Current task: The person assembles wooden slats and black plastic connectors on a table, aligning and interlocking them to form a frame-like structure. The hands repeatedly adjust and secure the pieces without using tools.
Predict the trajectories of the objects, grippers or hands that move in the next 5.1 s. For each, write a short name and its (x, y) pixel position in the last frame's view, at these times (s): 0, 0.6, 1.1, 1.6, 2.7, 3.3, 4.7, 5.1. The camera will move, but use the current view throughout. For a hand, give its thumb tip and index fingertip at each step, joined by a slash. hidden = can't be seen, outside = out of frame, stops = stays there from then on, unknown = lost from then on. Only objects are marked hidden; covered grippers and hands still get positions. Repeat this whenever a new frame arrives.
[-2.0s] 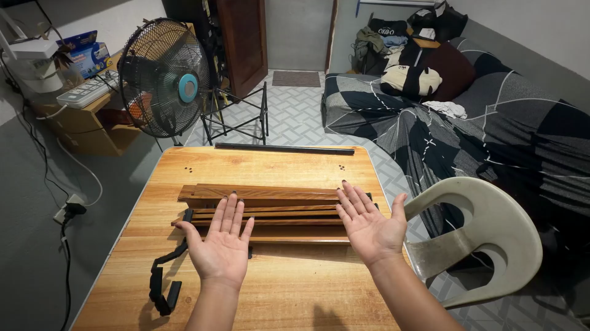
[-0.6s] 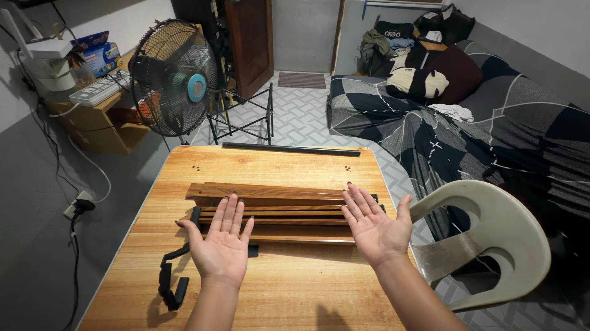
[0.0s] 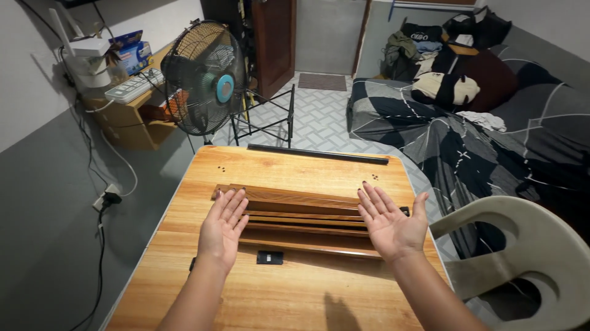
black plastic connector strip: (193, 264) (193, 264) (193, 264) (193, 264) (193, 264) (205, 249) (215, 247) (209, 249)
wood-grain slat: hidden hidden hidden hidden (326, 169) (317, 207) (309, 201) (312, 210)
left hand: (218, 194)/(233, 190) (249, 249)/(241, 236) (270, 280)/(267, 251) (273, 288)/(269, 258) (283, 256)/(274, 228) (268, 256)/(285, 219) (293, 262)/(294, 237) (287, 227)/(286, 226)
right hand: (429, 191)/(374, 187) (331, 216)/(338, 201) (336, 241)/(329, 214) (327, 226)/(335, 219) (346, 184)/(355, 184) (322, 217)/(326, 201) (334, 244)/(340, 219) (346, 234)/(339, 214)

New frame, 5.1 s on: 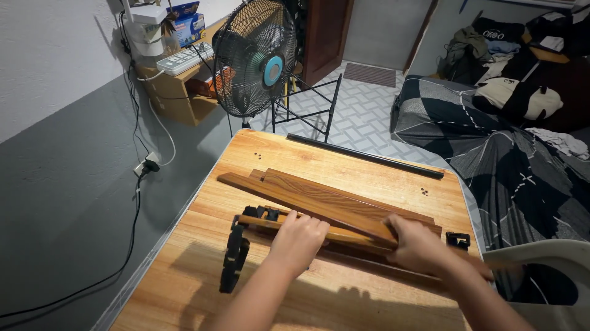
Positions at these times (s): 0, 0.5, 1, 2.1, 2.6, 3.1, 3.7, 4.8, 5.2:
black plastic connector strip: (237, 246) (252, 204) (254, 179) (242, 214) (241, 199) (264, 179) (264, 188) (251, 189) (254, 192)
wood-grain slat: (350, 223) (372, 195) (395, 134) (340, 178) (346, 143) (351, 129) (357, 159) (353, 227) (411, 206)
wood-grain slat: (350, 202) (369, 192) (387, 181) (353, 210) (370, 200) (344, 200) stops
left hand: (321, 238)/(319, 236) (289, 245)/(267, 222) (266, 229)/(274, 190) (250, 230)/(249, 244) (250, 218)/(250, 237) (253, 195)/(252, 207) (270, 212)/(256, 224) (246, 213)/(243, 217) (244, 227)/(237, 226)
right hand: (387, 259)/(381, 234) (394, 224)/(386, 206) (433, 213)/(429, 178) (384, 216)/(376, 199) (375, 188)/(389, 166) (382, 186)/(400, 185) (387, 216)/(405, 206) (415, 277)/(399, 247) (450, 269)/(457, 238)

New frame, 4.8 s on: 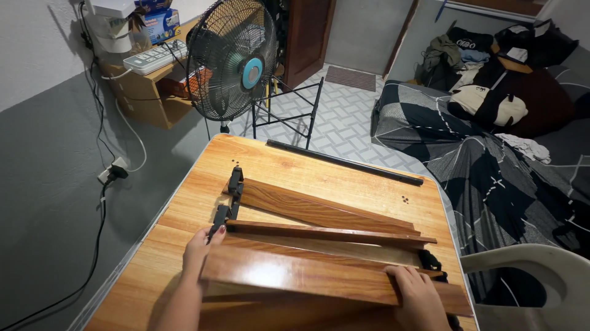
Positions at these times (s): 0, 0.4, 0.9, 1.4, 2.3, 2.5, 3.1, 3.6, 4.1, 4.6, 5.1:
black plastic connector strip: (230, 202) (233, 205) (229, 213) (244, 236) stops
black plastic connector strip: (435, 271) (435, 271) (435, 271) (435, 271) outside outside outside outside (494, 320) (497, 315) (480, 310)
wood-grain slat: (336, 280) (402, 248) outside outside stops
wood-grain slat: hidden (322, 294) (322, 294) (328, 296) (298, 311) (293, 305) (289, 307) (283, 325) (289, 318) (298, 285) (294, 287)
wood-grain slat: hidden (325, 327) (325, 327) (325, 327) outside outside outside outside outside (332, 320) (318, 328)
wood-grain slat: (317, 274) (317, 274) (317, 274) (317, 274) (317, 274) (317, 274) hidden hidden (317, 290) hidden hidden
left hand: (224, 229)/(221, 232) (221, 245)/(214, 241) (220, 249)/(209, 231) (284, 317)/(280, 282) (281, 303)/(257, 299) (278, 295)/(242, 307) (264, 299)/(236, 299) (255, 311)/(218, 310) (264, 316)/(218, 305) (263, 280)/(224, 284) (263, 286)/(226, 287)
right hand: (400, 299)/(385, 268) (435, 290)/(443, 257) outside (431, 328)/(450, 306) outside/(442, 330) (465, 330)/(450, 326) outside outside (472, 286)/(476, 270) (450, 273)/(442, 275) (472, 278)/(455, 280)

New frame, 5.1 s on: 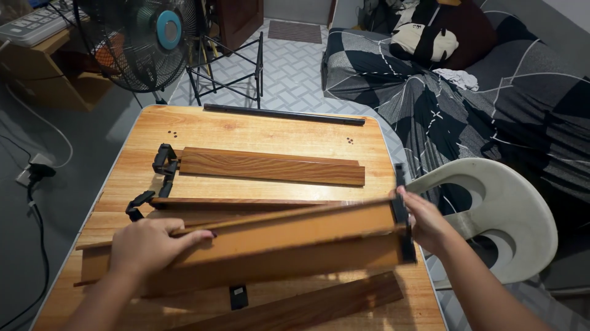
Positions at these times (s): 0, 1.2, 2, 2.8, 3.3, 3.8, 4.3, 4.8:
black plastic connector strip: (403, 211) (425, 209) (420, 198) (428, 185) (413, 184) (406, 211) (420, 212) (413, 200)
wood-grain slat: (244, 234) (215, 250) (206, 261) (102, 268) (242, 322) outside stops
wood-grain slat: (277, 266) (290, 276) (258, 308) stops
wood-grain slat: hidden hidden (320, 260) (315, 248) (296, 245) (288, 259) (276, 244) (248, 192)
wood-grain slat: hidden (354, 234) (297, 233) (306, 228) (287, 225) (280, 229) (288, 215) (284, 213)
left hand: (211, 239)/(175, 249) (183, 253)/(158, 263) (220, 282)/(214, 265) (88, 273)/(106, 248) (257, 309)/(265, 298) (262, 281)/(261, 241) (253, 265)/(254, 227) (259, 198)/(243, 203)
right hand: (404, 192)/(393, 198) (411, 218)/(414, 210) (404, 189)/(409, 197) (414, 176)/(422, 184) (406, 171)/(404, 182) (397, 178)/(391, 195) (408, 184)/(402, 196) (422, 175)/(400, 201)

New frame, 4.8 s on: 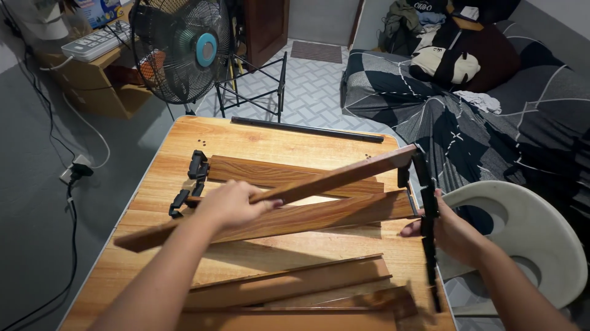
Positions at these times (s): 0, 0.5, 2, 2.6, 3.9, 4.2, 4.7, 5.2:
black plastic connector strip: (428, 216) (413, 180) (369, 160) (373, 166) (389, 179) (387, 179) (383, 170) (362, 170)
wood-grain slat: (272, 198) (257, 184) (275, 178) (269, 187) (266, 160) (289, 160) (291, 163) (296, 174)
wood-grain slat: (292, 211) (292, 211) (292, 211) (292, 211) (292, 211) (292, 211) (292, 211) (267, 175)
wood-grain slat: (304, 218) (282, 233) stops
left hand: (282, 204)/(266, 208) (286, 185)/(269, 173) (293, 169)/(284, 178) (283, 169)/(270, 184) (275, 179)/(281, 158) (290, 175)/(300, 157) (287, 178)/(295, 161) (189, 174)/(176, 164)
right hand: (438, 192)/(415, 217) (443, 208)/(449, 192) (400, 181)/(388, 188) (399, 179)/(391, 194) (401, 199)/(397, 208) (389, 213)/(395, 207) (390, 210)/(409, 191) (351, 203)/(352, 181)

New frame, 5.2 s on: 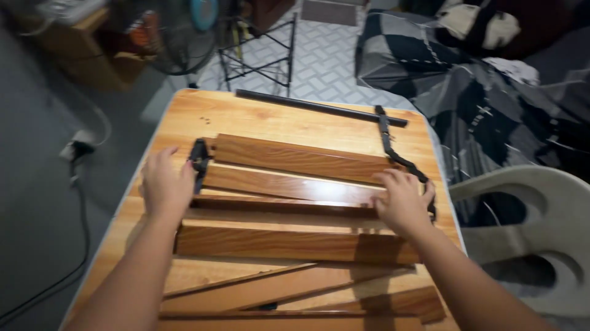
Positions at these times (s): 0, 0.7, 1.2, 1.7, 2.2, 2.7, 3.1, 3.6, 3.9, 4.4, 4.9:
black plastic connector strip: (197, 170) (166, 203) (168, 197) (124, 190) (167, 188) (136, 253) (137, 262) (133, 277) (130, 287) (133, 296) (135, 301)
wood-grain slat: (300, 210) (317, 194) (315, 204) (327, 201) (312, 182) (309, 205) (333, 251) (329, 260) (327, 263) (330, 264) (332, 265)
left hand: (191, 165)/(175, 152) (182, 194)/(196, 224) (206, 192)/(206, 185) (158, 182)/(167, 184) (187, 222)/(190, 223) (176, 234)/(188, 239) (173, 263)/(185, 256) (175, 268)/(188, 262) (175, 267)/(187, 264) (179, 265)/(193, 266) (182, 263)/(199, 265)
right hand: (374, 201)/(376, 176) (338, 194)/(336, 186) (328, 229)/(318, 183) (334, 224)/(330, 187) (326, 213)/(329, 175) (325, 233)/(314, 177) (337, 268)/(312, 231) (332, 280)/(306, 239) (333, 282)/(306, 241) (335, 281)/(310, 240) (330, 286)/(308, 240)

